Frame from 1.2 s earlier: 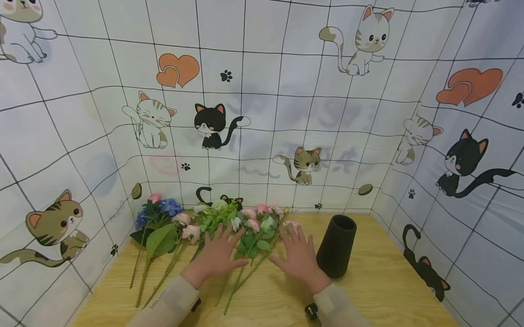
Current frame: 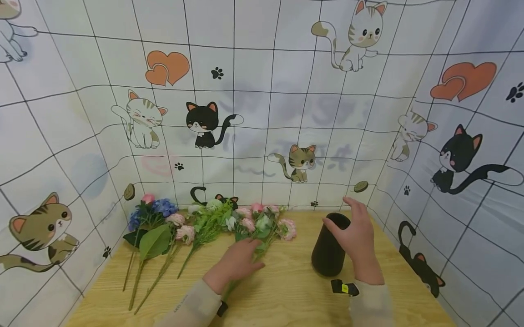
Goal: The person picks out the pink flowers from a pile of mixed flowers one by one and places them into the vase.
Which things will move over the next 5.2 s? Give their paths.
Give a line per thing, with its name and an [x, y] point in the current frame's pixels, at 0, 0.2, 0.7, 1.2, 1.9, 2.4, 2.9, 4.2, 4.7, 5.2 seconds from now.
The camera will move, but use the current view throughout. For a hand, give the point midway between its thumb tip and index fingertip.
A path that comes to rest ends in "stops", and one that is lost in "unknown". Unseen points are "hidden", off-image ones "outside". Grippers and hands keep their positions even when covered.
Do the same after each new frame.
pink peony stem with two blooms and a bud: [274, 235] [274, 235] [274, 235] [274, 235] [273, 235] [272, 235] [272, 235] [273, 215] [274, 208] [274, 203]
left hand: [267, 253] [268, 253] [259, 260] [253, 266] [244, 266] [246, 268] [246, 273] [250, 261] [255, 259] [255, 259]
right hand: [337, 209] [340, 212] [336, 221] [334, 225] [333, 219] [333, 219] [333, 218] [335, 217] [339, 212] [353, 206]

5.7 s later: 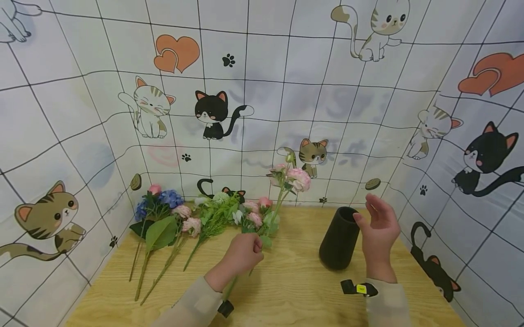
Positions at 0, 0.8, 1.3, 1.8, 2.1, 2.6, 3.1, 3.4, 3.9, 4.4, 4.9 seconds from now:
pink peony stem with two blooms and a bud: [282, 196] [281, 194] [282, 192] [286, 192] [289, 193] [293, 197] [294, 200] [296, 200] stops
left hand: [264, 253] [265, 251] [268, 251] [271, 252] [273, 254] [276, 257] [277, 260] stops
right hand: [366, 205] [331, 210] [314, 215] [305, 218] [299, 220] [292, 223] stops

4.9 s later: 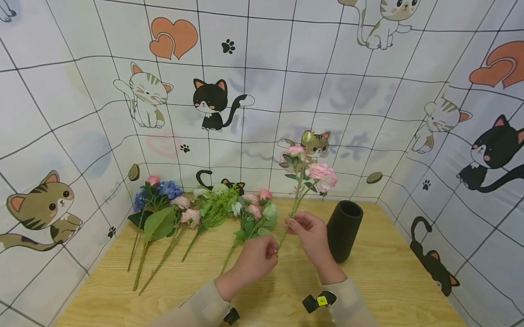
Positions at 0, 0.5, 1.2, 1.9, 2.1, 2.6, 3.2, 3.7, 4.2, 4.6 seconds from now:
pink peony stem with two blooms and a bud: [299, 194] [310, 189] [346, 171] [381, 168] [384, 166] [407, 171] [423, 173] [431, 174] [440, 177] [448, 178]
left hand: [280, 255] [287, 259] [297, 252] [320, 250] [326, 248] [333, 242] [340, 239] stops
right hand: [292, 220] [302, 213] [331, 198] [359, 193] [361, 193] [378, 191] [389, 190] [394, 189] [401, 190] [404, 190]

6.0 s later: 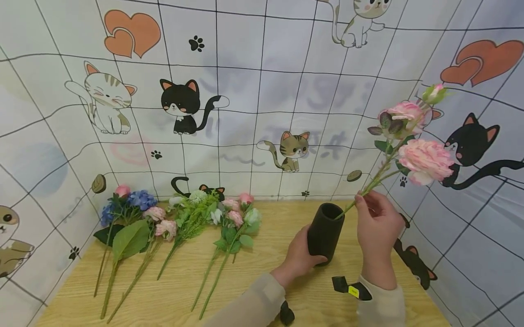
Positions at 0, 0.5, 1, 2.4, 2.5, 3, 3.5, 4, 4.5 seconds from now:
pink peony stem with two blooms and a bud: [384, 170] [369, 172] [360, 177] [331, 190] stops
right hand: [364, 192] [356, 193] [348, 198] [343, 203] [343, 203] [345, 201] [348, 198] [338, 200] [328, 206]

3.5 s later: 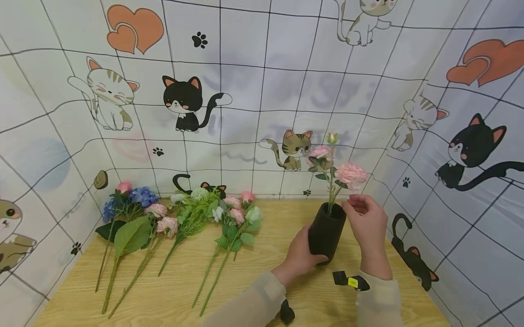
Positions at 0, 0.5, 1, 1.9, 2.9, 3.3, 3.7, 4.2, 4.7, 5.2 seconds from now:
left hand: [325, 240] [325, 239] [324, 240] [324, 240] [323, 242] [324, 241] [323, 241] [321, 239] [312, 236] [303, 240]
right hand: [350, 198] [340, 200] [330, 206] [328, 210] stops

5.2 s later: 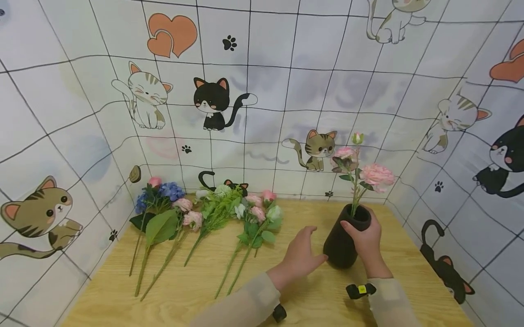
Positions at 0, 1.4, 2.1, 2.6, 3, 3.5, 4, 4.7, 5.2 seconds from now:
left hand: [325, 241] [304, 241] [288, 240] [277, 241] [268, 239] [260, 241] [253, 240] [239, 247] [236, 251]

